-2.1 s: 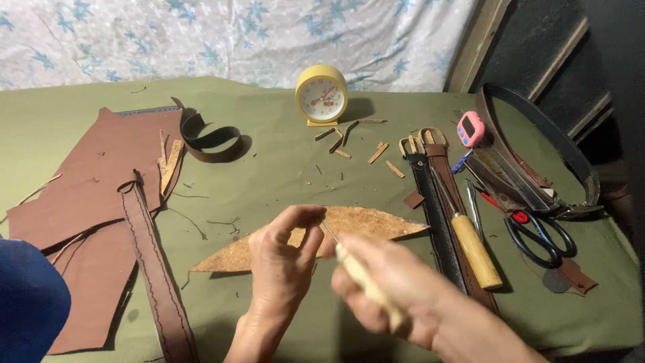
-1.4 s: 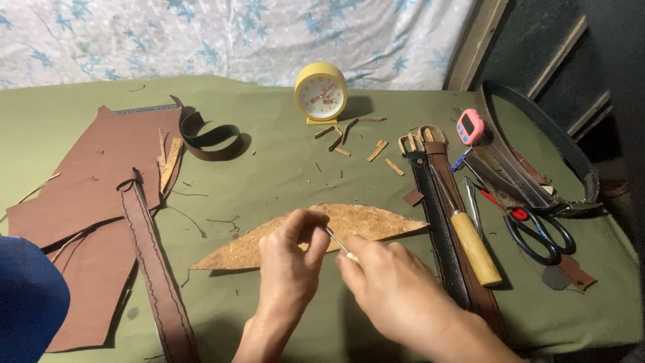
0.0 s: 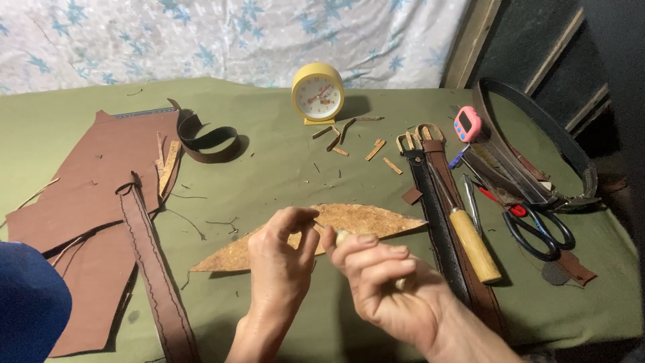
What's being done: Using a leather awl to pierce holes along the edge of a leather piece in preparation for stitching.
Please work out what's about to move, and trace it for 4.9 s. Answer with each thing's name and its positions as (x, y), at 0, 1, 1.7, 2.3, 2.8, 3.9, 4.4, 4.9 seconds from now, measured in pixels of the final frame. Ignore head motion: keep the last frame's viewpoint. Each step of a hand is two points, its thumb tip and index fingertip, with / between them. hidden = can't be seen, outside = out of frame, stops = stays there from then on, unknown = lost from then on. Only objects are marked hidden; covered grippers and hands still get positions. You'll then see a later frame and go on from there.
wooden-handled awl with white collar: (349, 240) (367, 243) (347, 274) (340, 258) (359, 284) (354, 288) (369, 280) (376, 270)
left hand: (309, 226)/(316, 219) (306, 219)/(319, 212) (302, 214)/(315, 203) (313, 224)/(321, 217) (315, 227)/(324, 218) (314, 230)/(322, 223) (316, 233)/(326, 225) (318, 233)/(329, 227)
right hand: (348, 247)/(337, 232) (362, 247)/(340, 222) (339, 236)/(318, 253) (336, 261)/(324, 225) (344, 253)/(325, 218) (342, 267)/(325, 228) (350, 246)/(324, 224) (349, 240)/(342, 236)

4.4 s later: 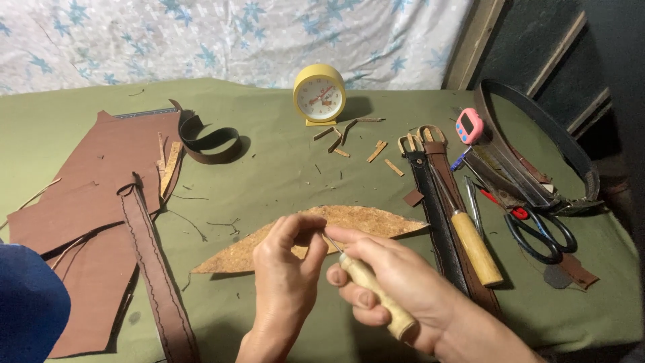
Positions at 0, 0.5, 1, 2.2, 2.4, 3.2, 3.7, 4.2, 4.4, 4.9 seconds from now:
wooden-handled awl with white collar: (369, 285) (376, 275) (375, 278) (368, 279) (359, 299) (349, 278) (368, 309) (380, 282) (379, 278) (371, 291)
left hand: (316, 237)/(325, 230) (318, 238)/(329, 231) (316, 241)/(325, 239) (314, 237)/(321, 233) (313, 241)/(321, 234) (309, 245)/(321, 238) (317, 246)/(326, 240) (319, 246)/(330, 241) (317, 249)/(330, 243) (318, 247)/(323, 247)
right hand: (350, 251)/(323, 228) (348, 245)/(342, 241) (346, 255)/(351, 257) (341, 249)/(331, 247) (339, 261)/(322, 235) (347, 287)/(324, 243) (343, 273)/(326, 238) (348, 250)/(357, 259) (351, 255)/(351, 261) (329, 242)/(348, 277)

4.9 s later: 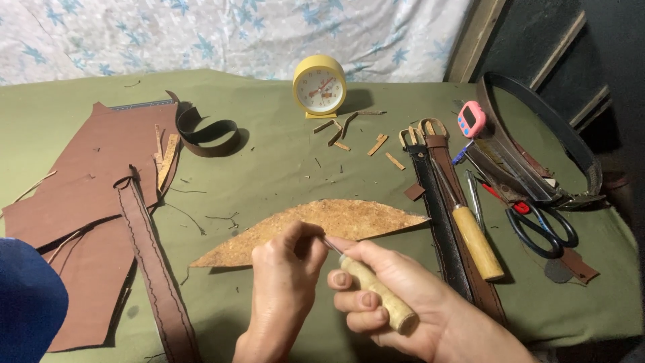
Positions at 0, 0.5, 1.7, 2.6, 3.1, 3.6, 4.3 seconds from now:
wooden-handled awl with white collar: (371, 285) (362, 300) (351, 283) (364, 306) (368, 289) (351, 284) (386, 283)
left hand: (318, 241)/(323, 241) (315, 240)/(322, 242) (318, 246)/(325, 250) (318, 253)/(325, 253) (314, 246)/(322, 241) (317, 250)/(322, 255) (321, 250)/(323, 250)
right hand: (329, 237)/(348, 272) (340, 261)/(326, 233) (348, 288)/(325, 239) (342, 272)/(328, 242) (332, 245)/(337, 263) (349, 290)/(332, 249) (356, 255)/(373, 262)

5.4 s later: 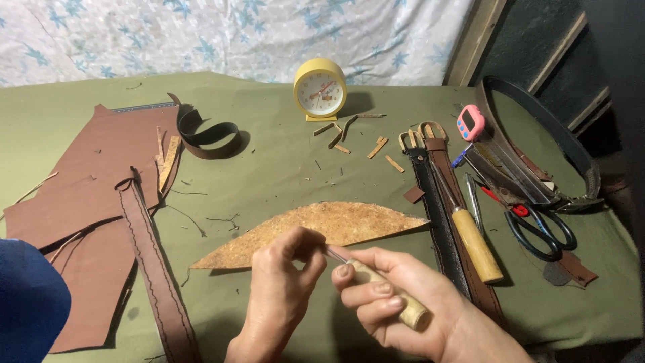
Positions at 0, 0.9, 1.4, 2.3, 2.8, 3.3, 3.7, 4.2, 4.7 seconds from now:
wooden-handled awl with white collar: (380, 286) (351, 280) (366, 303) (358, 278) (374, 300) (354, 296) (384, 276) (384, 237) (381, 202)
tiny leather scrap: hidden (319, 241) (326, 235) (327, 234) (328, 241) (332, 243) (336, 244) (339, 198) (328, 148)
left hand: (316, 252)/(324, 248) (315, 247)/(316, 246) (320, 239)/(323, 244) (323, 237)/(325, 242) (326, 247)/(321, 248) (318, 246)/(315, 244) (325, 242)/(330, 255) (334, 195)/(338, 200) (318, 150)/(326, 154)
right hand: (344, 253)/(343, 266) (342, 283)/(323, 245) (348, 262)/(327, 244) (346, 273)/(329, 237) (349, 263)/(333, 237) (345, 293)/(330, 284) (347, 246)/(340, 238) (346, 191)/(344, 207) (334, 143)/(340, 153)

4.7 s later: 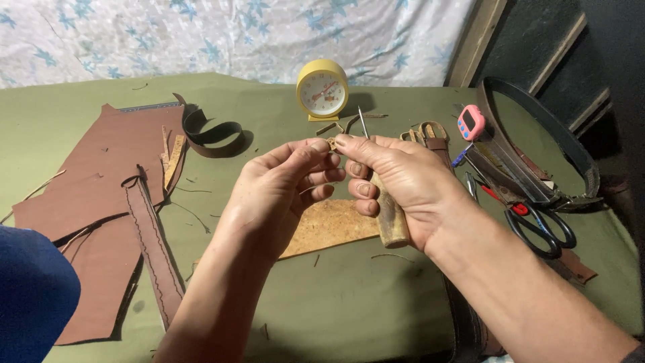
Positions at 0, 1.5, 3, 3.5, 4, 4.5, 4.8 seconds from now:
wooden-handled awl with white collar: (383, 197) (380, 189) (378, 234) (376, 246) (377, 247) (379, 262) (395, 247)
tiny leather scrap: (332, 144) (331, 160) (314, 164) (317, 171) (317, 179) (324, 191) (324, 190)
left hand: (322, 146)/(330, 150) (325, 167)/(325, 165) (308, 169)/(312, 175) (311, 178)/(319, 173) (313, 183)/(318, 181) (313, 193)/(321, 188) (318, 194)/(322, 191)
right hand: (337, 139)/(343, 150) (333, 152)/(349, 165) (337, 187)/(315, 167) (338, 198)/(322, 177) (335, 198)/(329, 219) (337, 209)/(334, 230) (353, 206)/(353, 195)

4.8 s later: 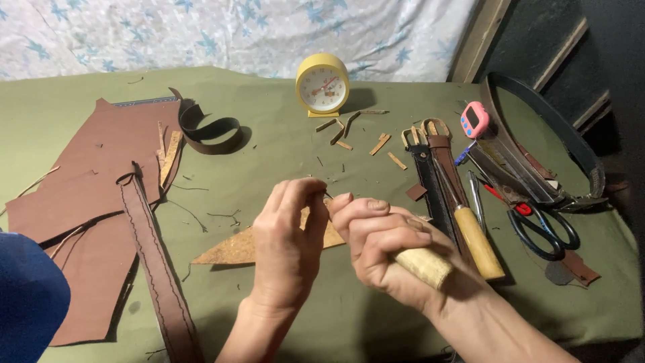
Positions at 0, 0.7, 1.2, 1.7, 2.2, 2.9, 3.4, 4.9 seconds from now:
wooden-handled awl with white collar: (398, 252) (405, 267) (383, 250) (388, 240) (382, 237) (394, 247) (403, 242) (394, 224)
tiny leather scrap: (324, 192) hidden hidden hidden (232, 190) stops
left hand: (318, 195)/(322, 192) (317, 208)/(321, 206) (255, 189)/(258, 185) (224, 199)/(223, 197) (229, 190)/(226, 192) (311, 242)/(301, 226) (324, 264)/(323, 248) (317, 259)/(285, 212)
right hand: (354, 209)/(354, 198) (352, 227)/(354, 212) (368, 242)/(372, 258) (385, 256)/(381, 251) (385, 257)/(379, 251) (390, 260)/(384, 248) (391, 241)/(390, 219) (389, 234)/(388, 219)

